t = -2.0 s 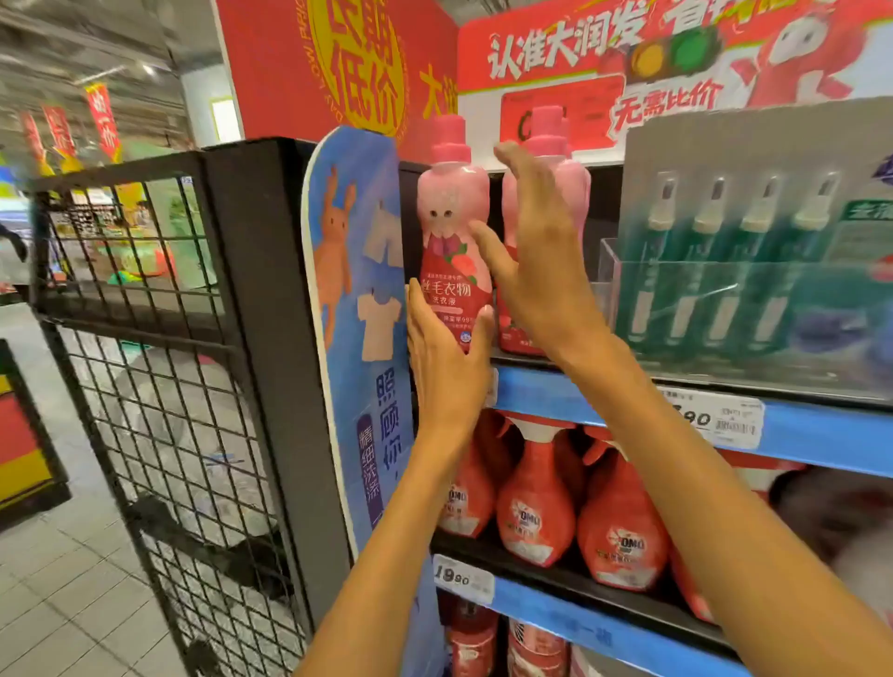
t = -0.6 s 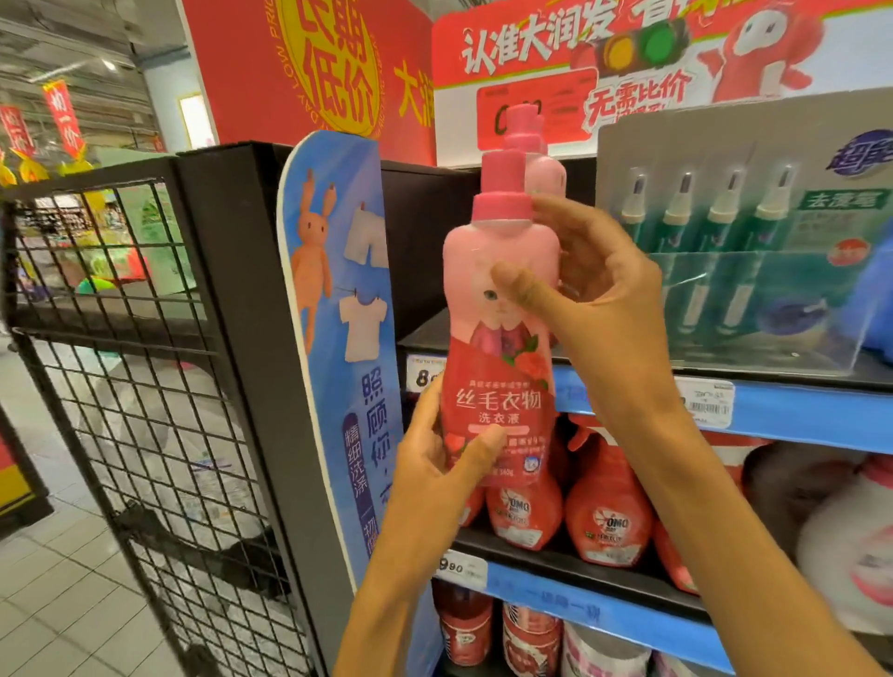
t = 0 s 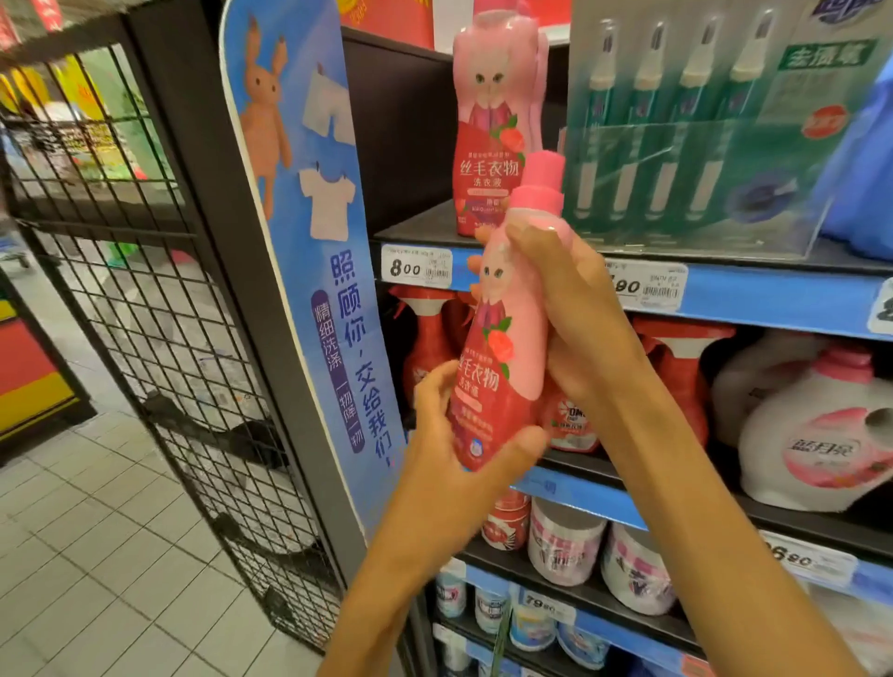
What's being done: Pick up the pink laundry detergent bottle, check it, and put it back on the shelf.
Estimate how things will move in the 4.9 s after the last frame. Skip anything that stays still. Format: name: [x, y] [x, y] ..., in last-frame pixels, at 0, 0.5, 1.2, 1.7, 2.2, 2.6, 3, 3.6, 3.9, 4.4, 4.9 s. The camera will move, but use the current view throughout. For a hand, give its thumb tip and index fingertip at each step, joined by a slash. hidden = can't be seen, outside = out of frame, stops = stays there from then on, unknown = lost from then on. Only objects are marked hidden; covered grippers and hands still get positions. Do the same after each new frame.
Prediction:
pink laundry detergent bottle: [508, 321] [480, 325] [465, 335] [448, 326] [460, 324] [436, 320] [426, 330] [413, 334] [416, 321] [438, 320] [468, 315]
left hand: [551, 440]/[479, 355] [490, 421]/[518, 388] [417, 360]/[463, 368] [469, 452]/[478, 392] [436, 374]/[474, 379] [373, 347]/[431, 344] [378, 366]/[425, 346] [395, 401]/[423, 385] [421, 393]/[429, 362] [441, 389]/[430, 336] [433, 373]/[449, 349]
right hand: [500, 225]/[487, 228] [486, 208]/[444, 216] [451, 244]/[425, 227] [447, 203]/[418, 212] [456, 209]/[426, 231] [423, 218]/[388, 246] [412, 245]/[391, 283] [401, 233]/[379, 255] [404, 248]/[397, 237] [417, 340]/[415, 257] [455, 275]/[425, 219]

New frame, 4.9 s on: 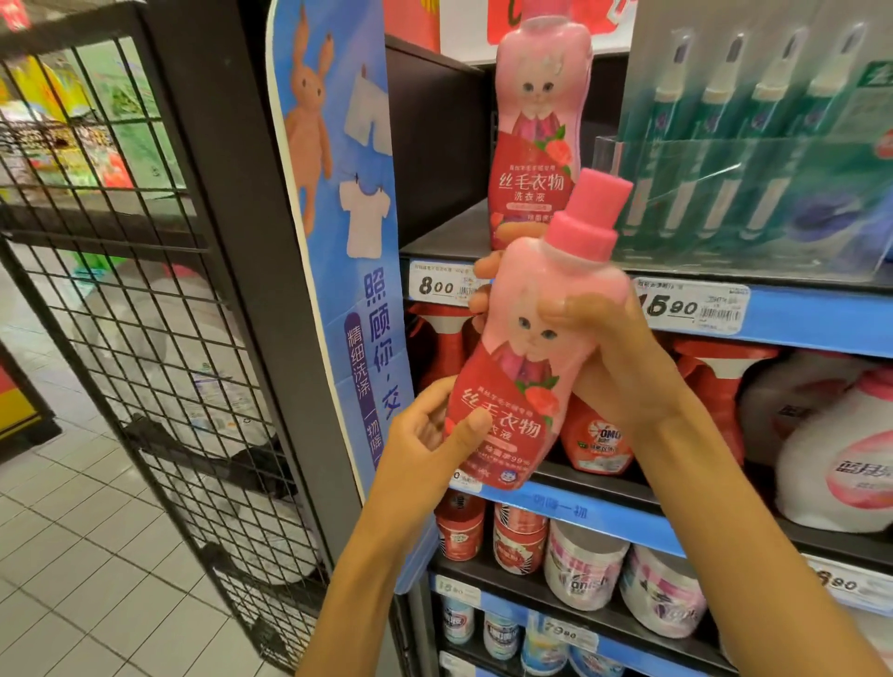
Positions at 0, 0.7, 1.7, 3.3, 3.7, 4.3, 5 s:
pink laundry detergent bottle: [533, 342] [499, 332] [528, 297] [437, 121] stops
left hand: [500, 408]/[500, 376] [529, 423]/[523, 380] [483, 374]/[495, 340] [465, 209]/[389, 169] [459, 208]/[385, 170] [457, 202]/[380, 159] [511, 229]/[490, 185]
right hand: [533, 300]/[488, 236] [490, 238]/[477, 228] [536, 214]/[496, 206] [442, 113]/[477, 40] [443, 115]/[482, 36] [482, 128]/[486, 78] [533, 138]/[594, 76]

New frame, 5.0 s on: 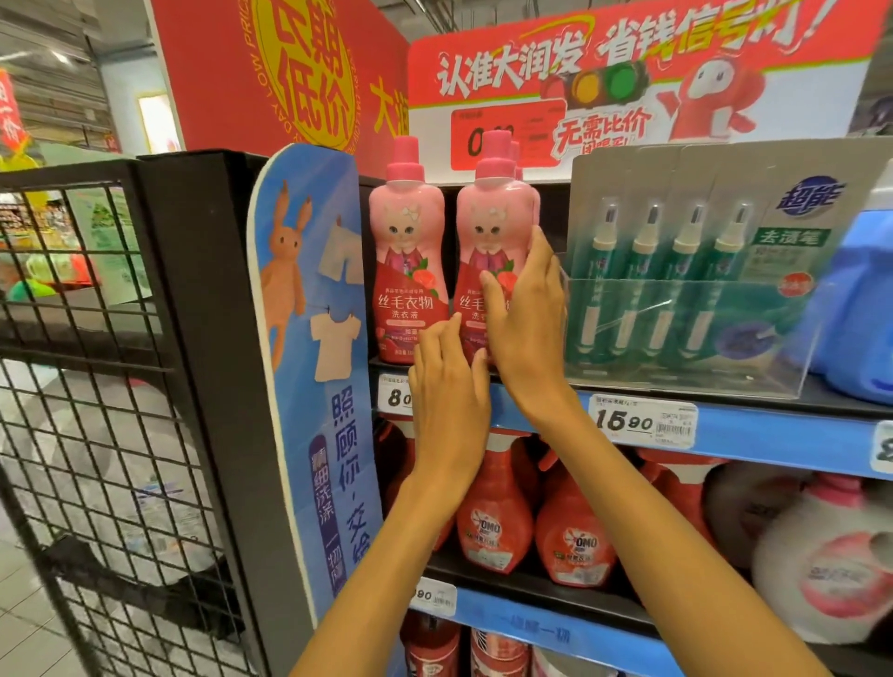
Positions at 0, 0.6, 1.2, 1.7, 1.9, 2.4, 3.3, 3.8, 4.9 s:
pink laundry detergent bottle: [495, 255] [497, 267] [506, 421] [530, 439] [512, 455] [507, 453] [513, 471] [488, 450] [473, 440]
left hand: [476, 347]/[456, 306] [498, 382]/[476, 344] [467, 487]/[501, 461] [564, 529]/[532, 467] [549, 555]/[557, 520] [479, 506]/[506, 491] [511, 537]/[545, 520] [418, 474]/[501, 456] [478, 521]/[463, 462]
right hand: [493, 268]/[541, 221] [500, 284]/[515, 242] [507, 321]/[464, 326] [526, 318]/[500, 333] [546, 309]/[490, 321] [513, 334]/[477, 324] [507, 345]/[468, 350] [503, 342]/[467, 370] [493, 395]/[461, 340]

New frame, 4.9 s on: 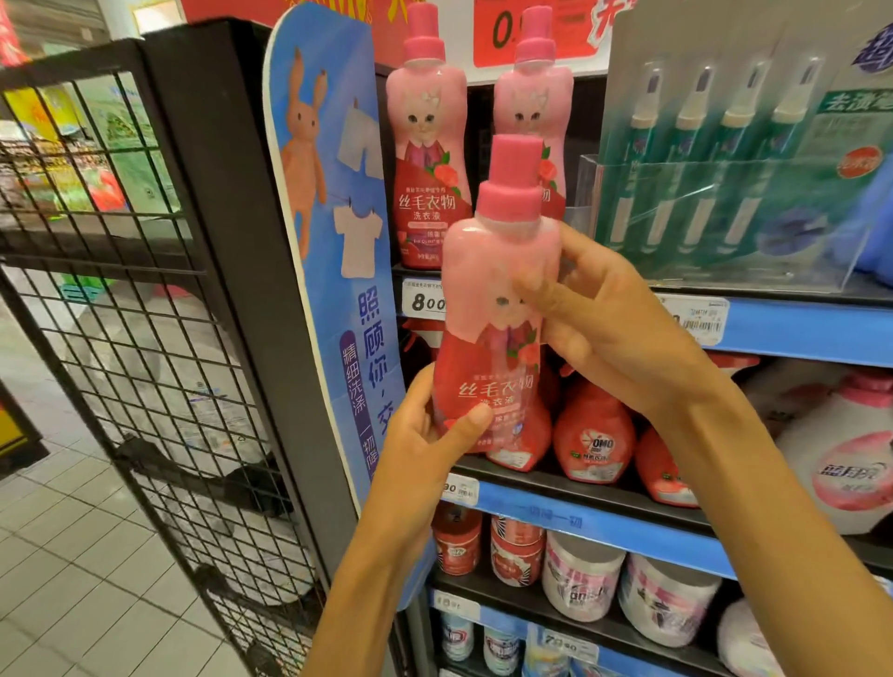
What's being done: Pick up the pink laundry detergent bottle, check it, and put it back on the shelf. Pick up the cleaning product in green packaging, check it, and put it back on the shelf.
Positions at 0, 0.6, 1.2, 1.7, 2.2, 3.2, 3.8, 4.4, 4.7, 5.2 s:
pink laundry detergent bottle: [497, 310] [528, 339] [528, 240] [519, 141] [512, 142] [515, 144] [518, 144] [527, 148] stops
left hand: [499, 399]/[486, 350] [512, 419]/[503, 360] [514, 363]/[496, 310] [498, 261]/[475, 224] [503, 250]/[466, 222] [433, 202]/[379, 193] [401, 187]/[400, 200] [394, 191]/[408, 203] [440, 217]/[385, 189] [659, 119]/[593, 64]
right hand: [517, 274]/[485, 226] [540, 375]/[517, 267] [555, 148]/[514, 164] [539, 63]/[521, 76] [516, 93]/[532, 75] [516, 130]/[565, 74] [524, 184]/[552, 132] [536, 184]/[573, 132] [528, 212]/[578, 139] [864, 111]/outside

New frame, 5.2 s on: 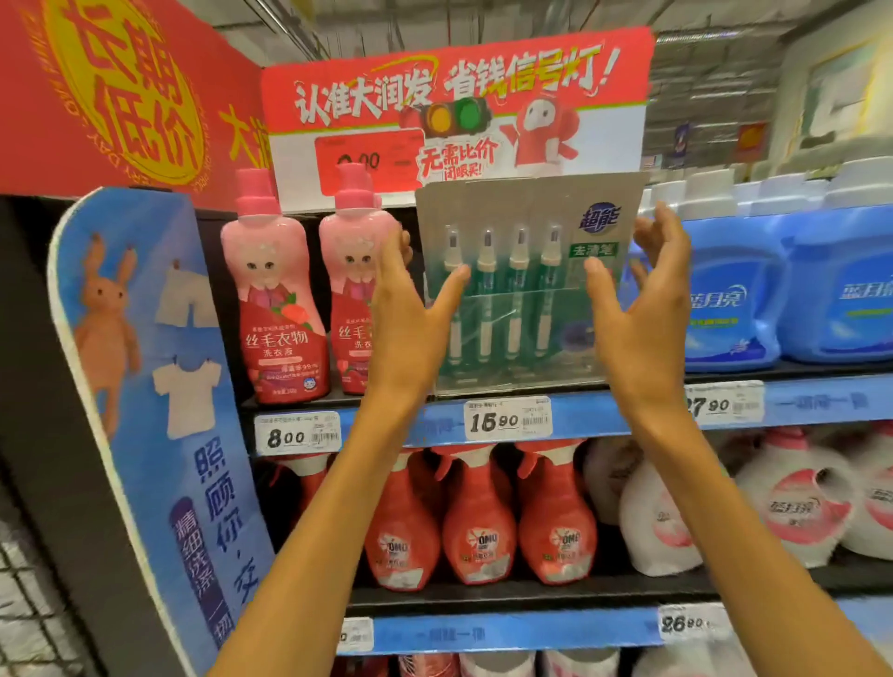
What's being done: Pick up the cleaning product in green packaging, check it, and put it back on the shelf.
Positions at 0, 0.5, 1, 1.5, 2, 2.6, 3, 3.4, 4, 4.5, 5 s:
bunch of green stain remover pen packs: [523, 283] [533, 281] [563, 151] [566, 163] [572, 258] [582, 290] [573, 336] [580, 183] [544, 145] [522, 232] [525, 278]
left hand: [463, 265]/[407, 221] [482, 243]/[456, 218] [496, 114]/[452, 84] [488, 102]/[465, 88] [488, 151]/[501, 190] [494, 226]/[474, 211] [485, 250]/[479, 264] [487, 111]/[464, 101] [468, 108]/[446, 82] [467, 182]/[453, 166] [474, 232]/[467, 219]
right hand: [592, 261]/[651, 210] [567, 241]/[580, 214] [618, 110]/[627, 89] [624, 115]/[630, 91] [632, 177]/[621, 168] [663, 228]/[658, 210] [633, 256]/[630, 246] [656, 113]/[668, 93] [609, 104]/[620, 76] [567, 177]/[573, 164] [568, 242]/[567, 224]

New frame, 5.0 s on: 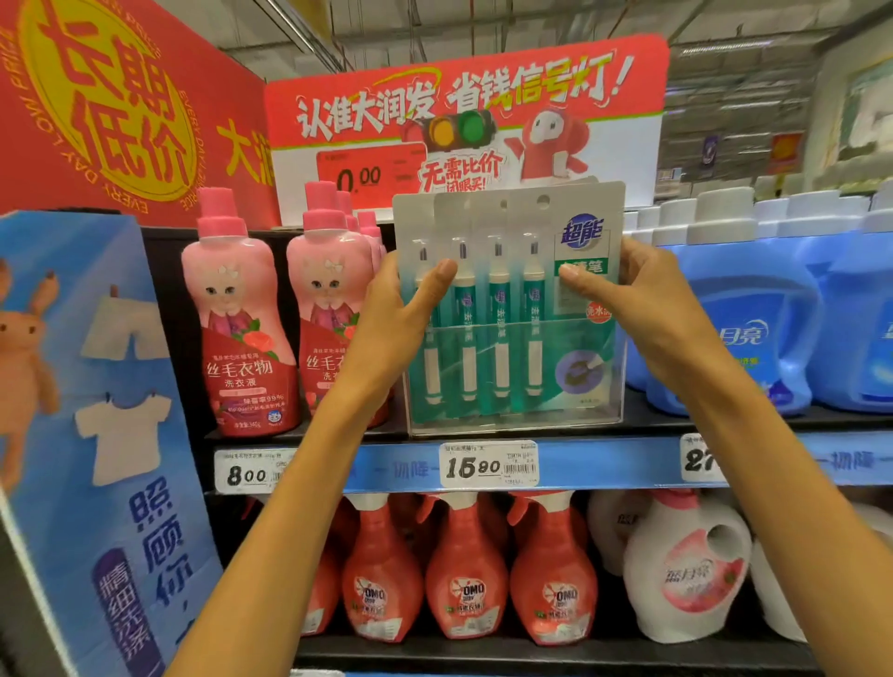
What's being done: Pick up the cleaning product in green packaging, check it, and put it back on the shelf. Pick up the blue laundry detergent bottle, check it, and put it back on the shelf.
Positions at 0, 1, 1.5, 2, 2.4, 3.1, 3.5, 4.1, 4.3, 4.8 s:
blue laundry detergent bottle: [728, 310] [728, 310] [728, 310] [786, 319] [841, 381] outside outside [866, 612] [884, 580] outside
left hand: [450, 258]/[448, 242] [454, 318]/[462, 277] [717, 361]/[653, 309] [766, 360]/[713, 317] [809, 398]/[750, 370] [873, 577]/[817, 548] [838, 573]/[798, 558] [758, 579]/[785, 564] [889, 630]/[752, 520] outside
right hand: [560, 268]/[561, 247] [758, 294]/[781, 256] [781, 328]/[794, 289] [847, 299]/[796, 311] outside/[828, 371] outside/[887, 460] outside/[846, 434] [849, 406]/[790, 426] [877, 390]/[838, 414] [881, 422]/[809, 421]

